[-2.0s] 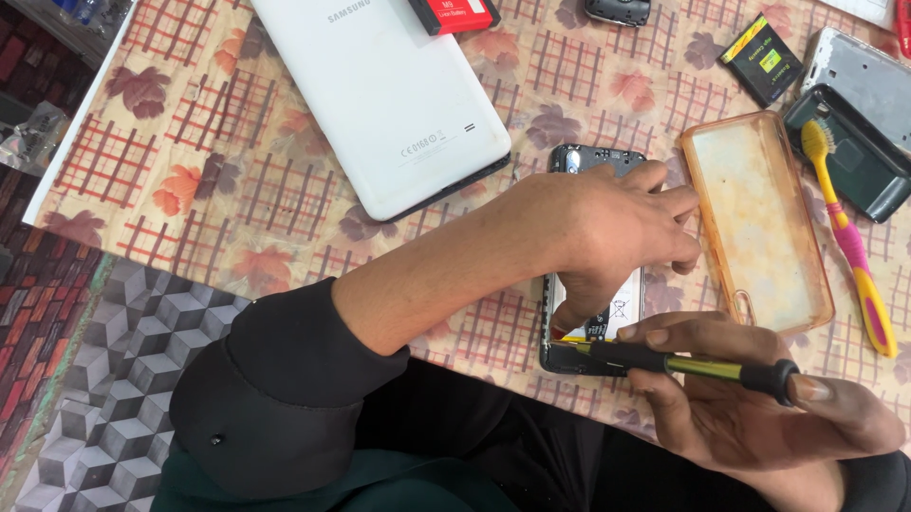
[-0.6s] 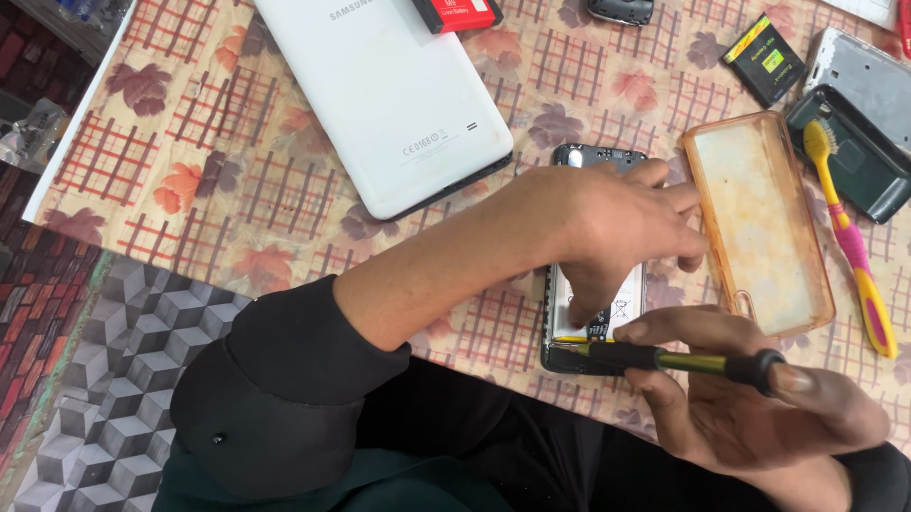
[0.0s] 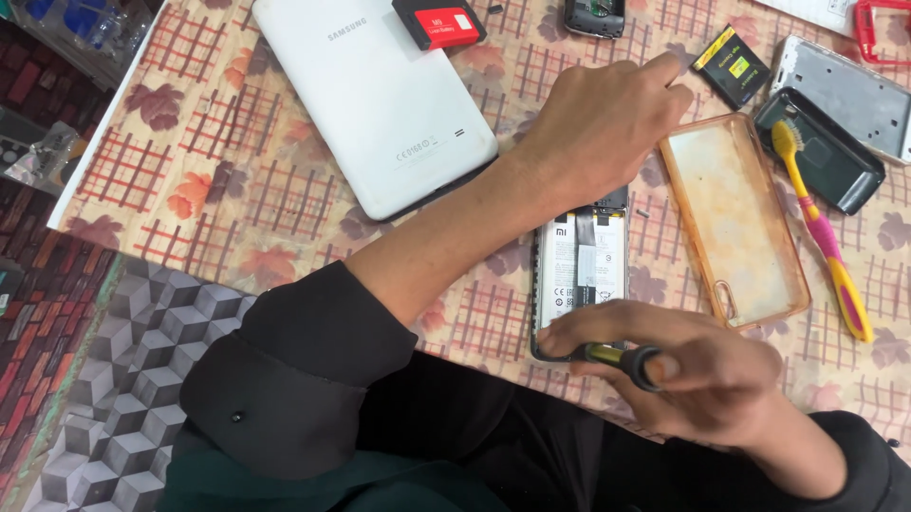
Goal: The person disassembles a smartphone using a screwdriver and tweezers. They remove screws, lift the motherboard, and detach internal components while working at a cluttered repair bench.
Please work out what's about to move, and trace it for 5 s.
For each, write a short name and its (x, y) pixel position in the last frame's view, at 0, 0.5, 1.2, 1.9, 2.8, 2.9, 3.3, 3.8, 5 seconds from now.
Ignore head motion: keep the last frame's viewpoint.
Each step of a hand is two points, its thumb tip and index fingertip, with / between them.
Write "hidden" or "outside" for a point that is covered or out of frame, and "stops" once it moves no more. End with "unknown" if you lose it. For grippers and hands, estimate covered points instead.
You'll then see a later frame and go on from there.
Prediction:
black and yellow-green screwdriver: (604, 354) (584, 379) (648, 283) (693, 218) (791, 193) (783, 187) (754, 208) (729, 231) (699, 196)
left hand: (631, 124)/(644, 114) (634, 129)/(644, 120) (649, 143)/(649, 133) (661, 149)/(660, 143) (665, 204)/(677, 196) (668, 205)/(678, 200) (673, 183)/(684, 170) (672, 168)/(677, 159) (642, 155)/(644, 145)
right hand: (608, 406)/(633, 378) (559, 388)/(560, 345) (610, 288)/(752, 213) (674, 254)/(744, 184) (754, 205)/outside (744, 209)/(899, 146) (713, 227)/(850, 182) (704, 243)/(844, 208) (660, 233)/(765, 177)

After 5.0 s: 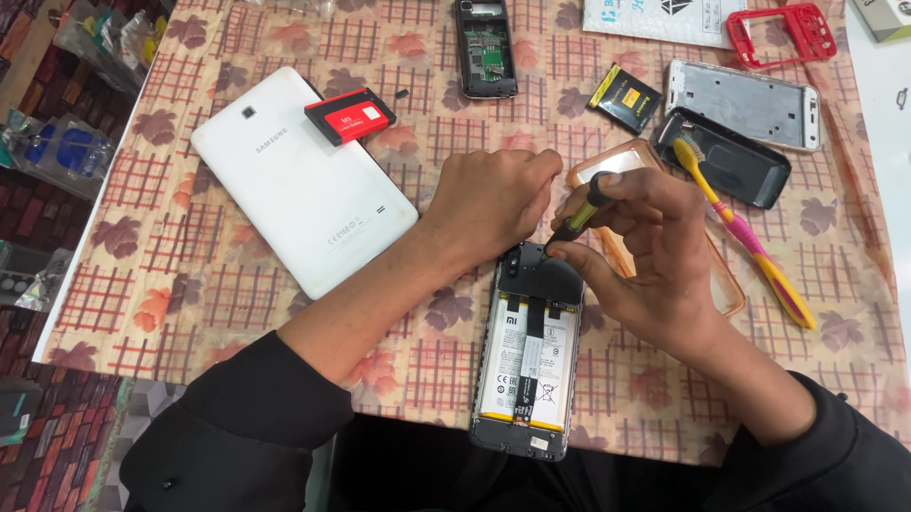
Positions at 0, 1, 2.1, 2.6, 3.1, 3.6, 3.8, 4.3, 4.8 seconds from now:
black and yellow-green screwdriver: (576, 219) (581, 238) (590, 237) (612, 226) (648, 164) (709, 151) (679, 182) (564, 256) (560, 255)
yellowed clear phone case: (655, 235) (655, 235) (655, 235) (655, 235) (637, 248) (629, 249) (625, 241) stops
left hand: (543, 188)/(543, 179) (529, 262)/(550, 230) (521, 264)/(544, 239) (533, 261)/(544, 251) (562, 204)/(575, 195) (557, 198)/(582, 176) (520, 211)/(538, 193) (508, 260)/(525, 240) (510, 265)/(528, 243)
right hand: (562, 256)/(615, 195) (579, 253)/(636, 211) (579, 257)/(649, 204) (593, 240)/(683, 188) (641, 177)/(719, 150) (692, 157)/(815, 140) (660, 191)/(780, 157) (559, 276)/(630, 227) (556, 279)/(618, 232)

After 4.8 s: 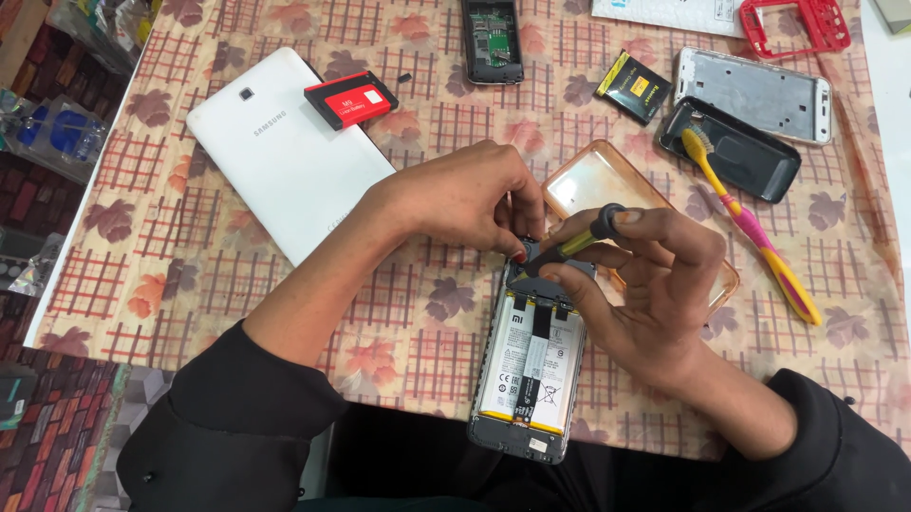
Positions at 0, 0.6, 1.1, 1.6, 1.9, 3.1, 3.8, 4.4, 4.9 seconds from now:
black and yellow-green screwdriver: (567, 247) (556, 265) (568, 256) (607, 236) (657, 214) (617, 221) (692, 193) (640, 196) (628, 230)
black motherboard cover plate: (549, 276) (552, 282) (552, 280) (552, 282) (551, 278) (552, 280) (555, 251) (483, 153) (483, 149)
left hand: (514, 257)/(533, 235) (516, 261)/(538, 238) (517, 262)/(537, 240) (504, 279)/(529, 260) (550, 246)/(560, 237) (521, 327)/(558, 248) (519, 280)/(537, 225) (468, 183)/(454, 150) (551, 296)/(544, 241)
right hand: (561, 272)/(627, 224) (549, 293)/(602, 244) (554, 279)/(624, 222) (589, 256)/(678, 201) (631, 231)/(760, 193) (600, 252)/(661, 179) (669, 205)/(793, 146) (619, 213)/(698, 168) (618, 239)/(701, 185)

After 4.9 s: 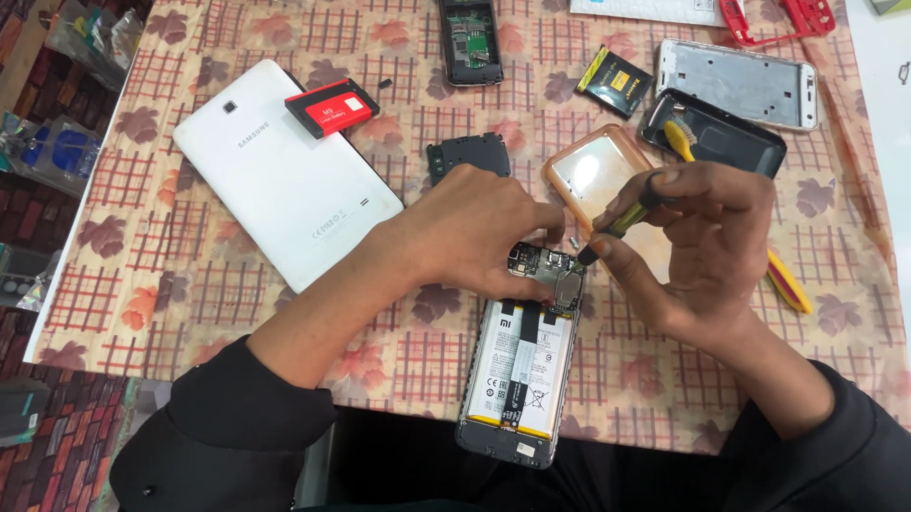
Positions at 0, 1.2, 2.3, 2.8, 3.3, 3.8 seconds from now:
black and yellow-green screwdriver: (616, 228) (606, 227) (603, 311) (602, 317) stops
opened smartphone with white battery: (524, 354) (521, 304) (521, 275) stops
left hand: (545, 295)/(537, 241) (506, 200)/(501, 198) (518, 322)/(544, 289) (508, 318)/(529, 291) stops
right hand: (608, 237)/(685, 181) (588, 237)/(682, 219) (600, 344)/(651, 266) (594, 346)/(653, 276) (593, 346)/(653, 276) (600, 351)/(660, 282)

